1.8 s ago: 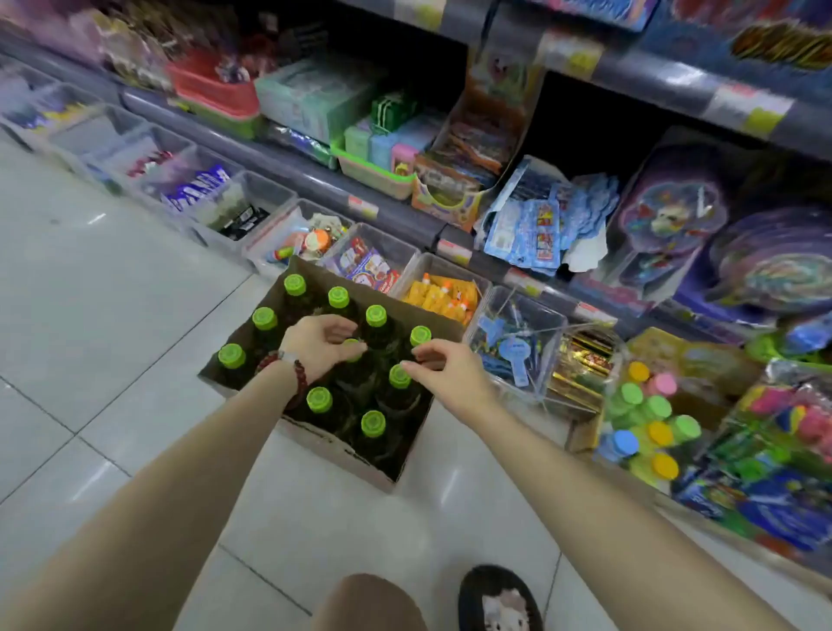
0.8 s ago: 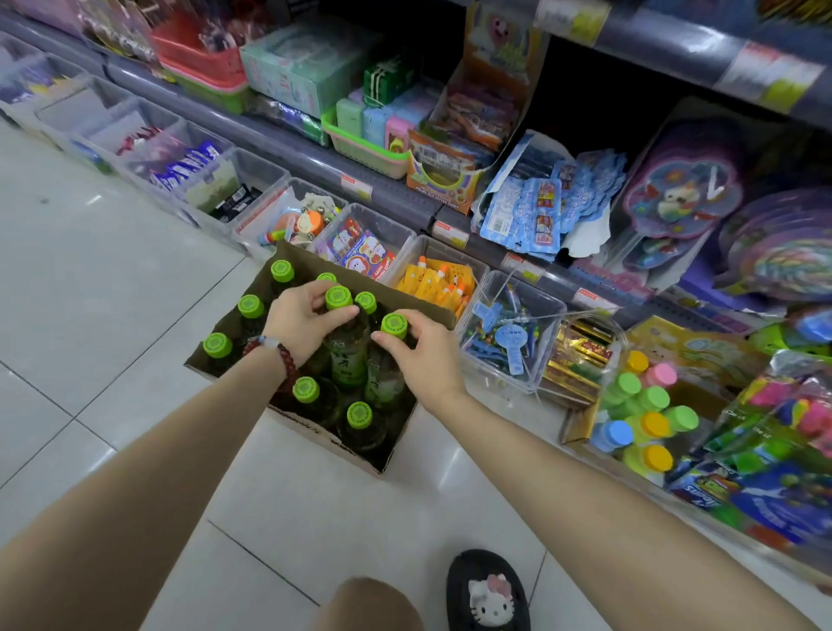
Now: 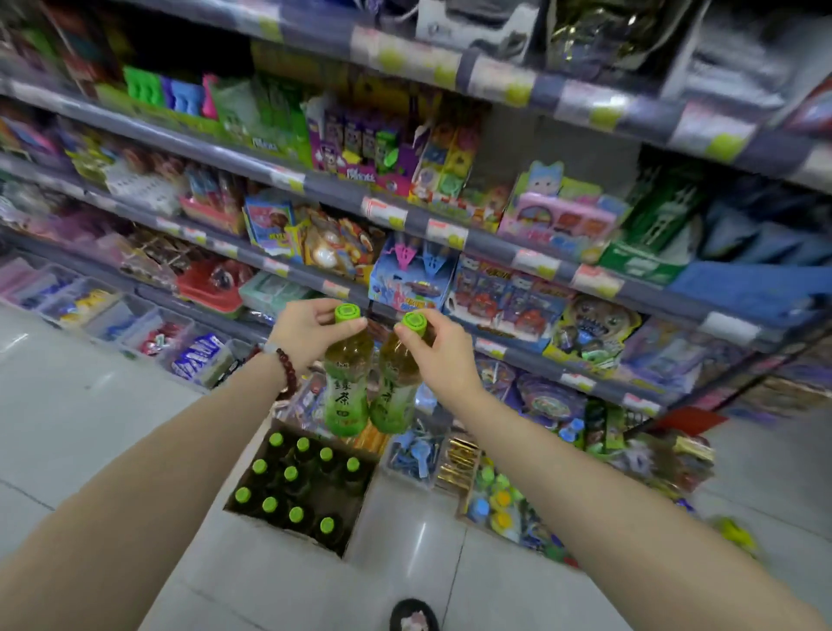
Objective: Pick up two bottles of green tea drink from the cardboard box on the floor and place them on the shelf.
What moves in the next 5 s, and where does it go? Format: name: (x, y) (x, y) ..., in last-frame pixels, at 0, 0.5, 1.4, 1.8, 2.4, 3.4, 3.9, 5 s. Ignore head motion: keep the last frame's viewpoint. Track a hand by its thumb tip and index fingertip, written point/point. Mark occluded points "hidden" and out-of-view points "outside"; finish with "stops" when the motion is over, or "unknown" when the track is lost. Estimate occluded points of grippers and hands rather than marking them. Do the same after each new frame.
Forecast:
green tea bottle: (347, 373) (593, 96) hidden hidden outside outside outside outside
green tea bottle: (399, 375) (736, 90) hidden hidden outside outside outside outside
left hand: (373, 318)/(354, 304) outside unknown
right hand: (397, 322)/(400, 328) outside unknown

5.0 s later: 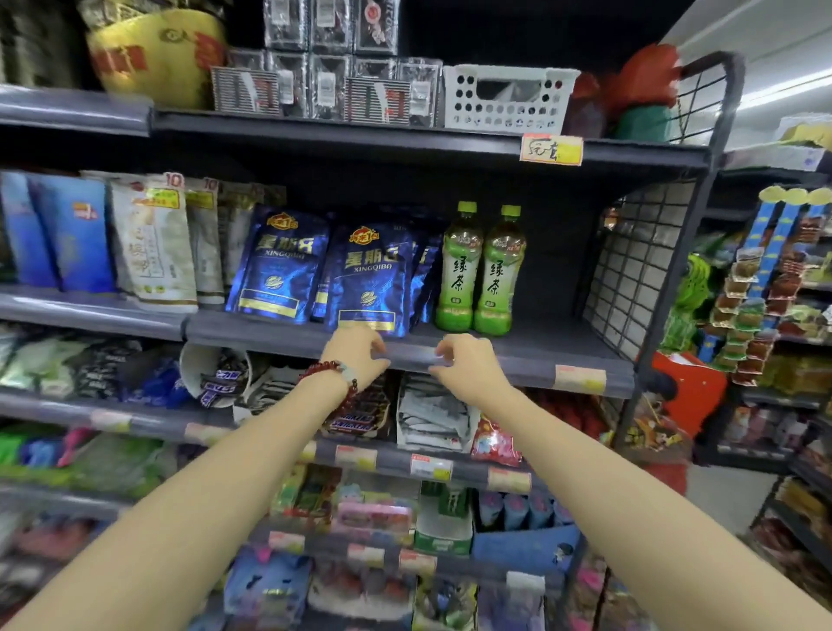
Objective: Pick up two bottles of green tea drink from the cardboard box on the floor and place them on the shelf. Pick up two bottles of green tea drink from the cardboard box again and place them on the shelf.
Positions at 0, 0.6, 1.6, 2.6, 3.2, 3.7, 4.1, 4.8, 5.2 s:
green tea bottle: hidden hidden outside outside outside outside outside (491, 397) (554, 283)
green tea bottle: hidden hidden outside outside outside outside (278, 628) (555, 401) (611, 289)
left hand: (388, 354)/(382, 345) (269, 475)/(264, 465) outside outside outside outside (266, 536)/(263, 523) (504, 314)/(493, 312) (580, 209)/(566, 208)
right hand: (434, 363)/(439, 349) (311, 483)/(318, 467) outside outside outside outside (287, 536)/(291, 539) (534, 311)/(527, 317) (603, 209)/(598, 207)

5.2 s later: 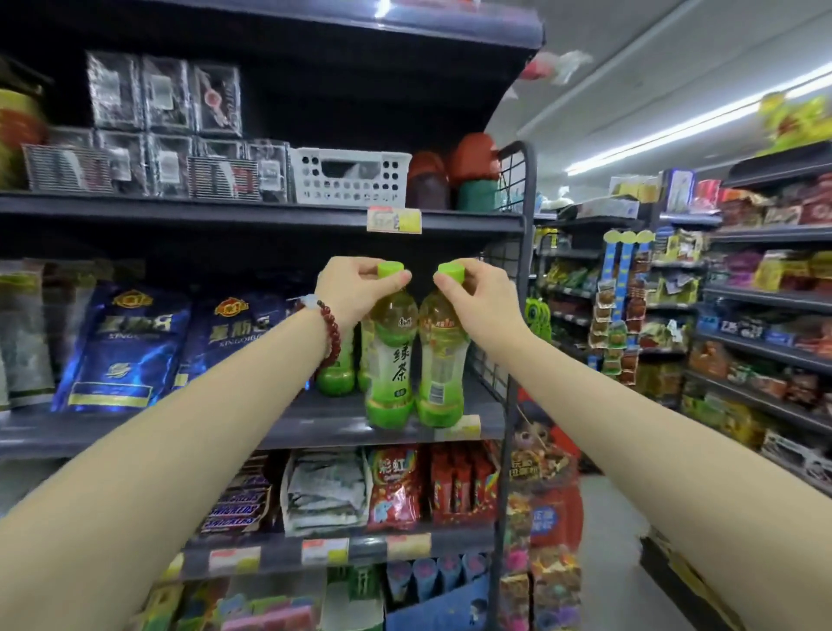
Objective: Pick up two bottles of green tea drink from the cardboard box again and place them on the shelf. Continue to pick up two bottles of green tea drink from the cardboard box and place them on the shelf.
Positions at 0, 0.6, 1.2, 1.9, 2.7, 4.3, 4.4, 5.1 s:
green tea bottle: (391, 347) (419, 337) (420, 338) (421, 338) (420, 333) (421, 320) stops
green tea bottle: (442, 347) (462, 340) (459, 340) (460, 338) stops
left hand: (415, 275)/(406, 273) (439, 283)/(431, 275) (434, 278)/(421, 278) (427, 366)/(398, 351) (425, 363)/(401, 350) unknown
right hand: (436, 273)/(434, 270) (457, 282)/(462, 279) (456, 272)/(461, 275) (453, 359)/(476, 345) (451, 365)/(467, 348) outside outside outside

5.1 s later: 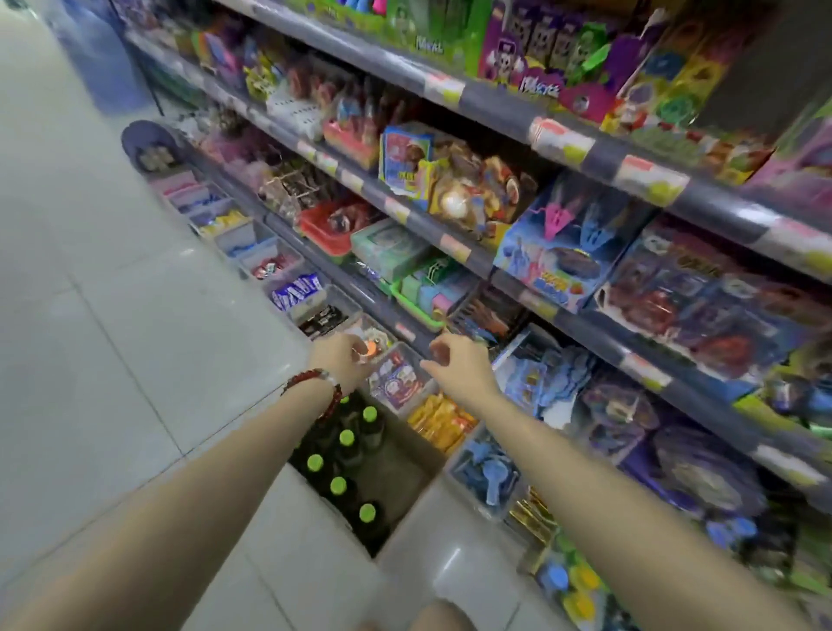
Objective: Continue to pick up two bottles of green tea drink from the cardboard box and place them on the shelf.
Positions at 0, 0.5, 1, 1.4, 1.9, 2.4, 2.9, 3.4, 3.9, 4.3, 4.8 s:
green tea bottle: (350, 453) (350, 453) (349, 452) (348, 454) (357, 443) (427, 367) outside hidden hidden hidden hidden
green tea bottle: (370, 429) (370, 429) (368, 431) (369, 434) (386, 436) (471, 376) outside hidden hidden hidden hidden
left hand: (381, 362)/(365, 355) (354, 439)/(345, 424) (354, 442)/(346, 422) (353, 443)/(347, 427) (365, 410)/(361, 403) (446, 318)/(442, 317) outside unknown
right hand: (421, 360)/(429, 352) (376, 428)/(385, 416) (361, 423)/(369, 404) (361, 423)/(366, 411) (379, 414)/(385, 408) (467, 330)/(476, 331) outside unknown

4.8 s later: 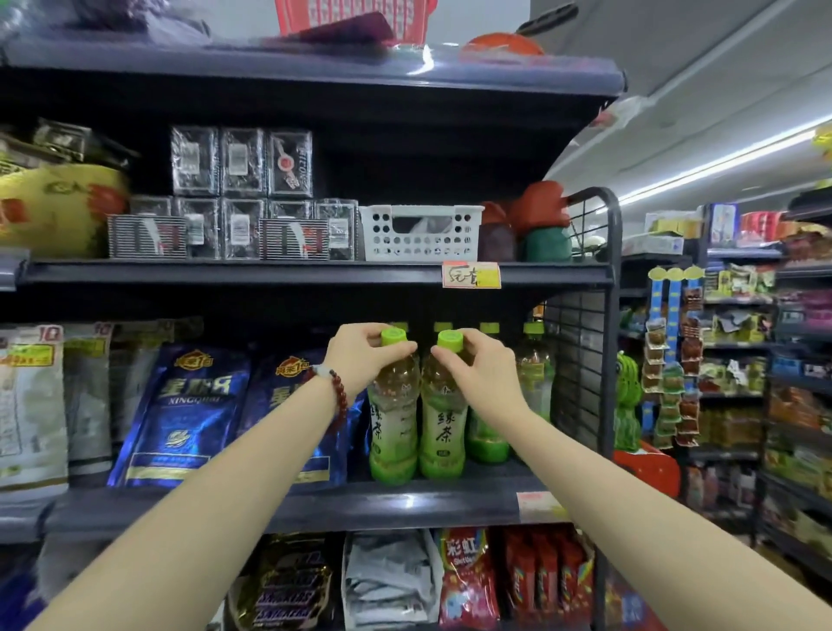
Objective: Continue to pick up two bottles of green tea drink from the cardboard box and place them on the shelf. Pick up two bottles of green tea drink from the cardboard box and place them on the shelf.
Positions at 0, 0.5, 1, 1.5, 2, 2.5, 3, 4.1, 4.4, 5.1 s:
green tea bottle: (443, 407) (441, 403) (438, 402) (435, 395) (438, 394) (429, 430) stops
left hand: (421, 348)/(411, 338) (413, 390)/(378, 344) (404, 441)/(367, 401) (401, 429)/(375, 402) (400, 443)/(375, 423) (341, 520)/(327, 500) outside outside outside outside
right hand: (433, 346)/(437, 342) (425, 356)/(453, 334) (430, 433)/(462, 408) (429, 426)/(457, 406) (439, 441)/(456, 436) (385, 515)/(387, 493) outside outside outside outside

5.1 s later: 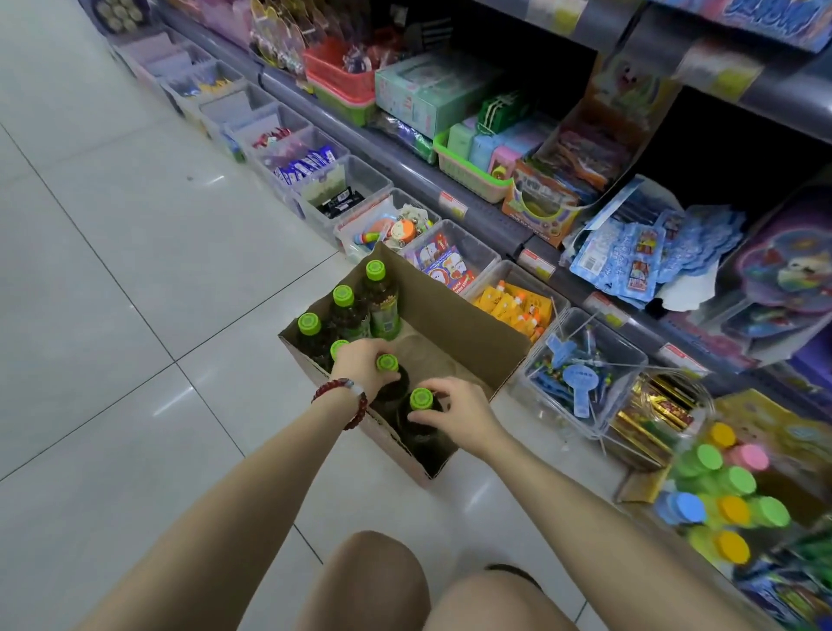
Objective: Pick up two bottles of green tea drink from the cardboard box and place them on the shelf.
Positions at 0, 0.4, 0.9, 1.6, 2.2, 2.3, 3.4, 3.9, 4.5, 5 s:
green tea bottle: (390, 386) (405, 380) (423, 324) hidden hidden hidden hidden hidden hidden hidden
green tea bottle: (421, 423) (438, 400) (472, 340) hidden hidden hidden hidden hidden hidden hidden
left hand: (397, 373)/(393, 354) (422, 346)/(410, 334) (439, 283)/(430, 274) unknown
right hand: (407, 415)/(412, 394) (438, 363)/(441, 362) (458, 301)/(464, 307) unknown

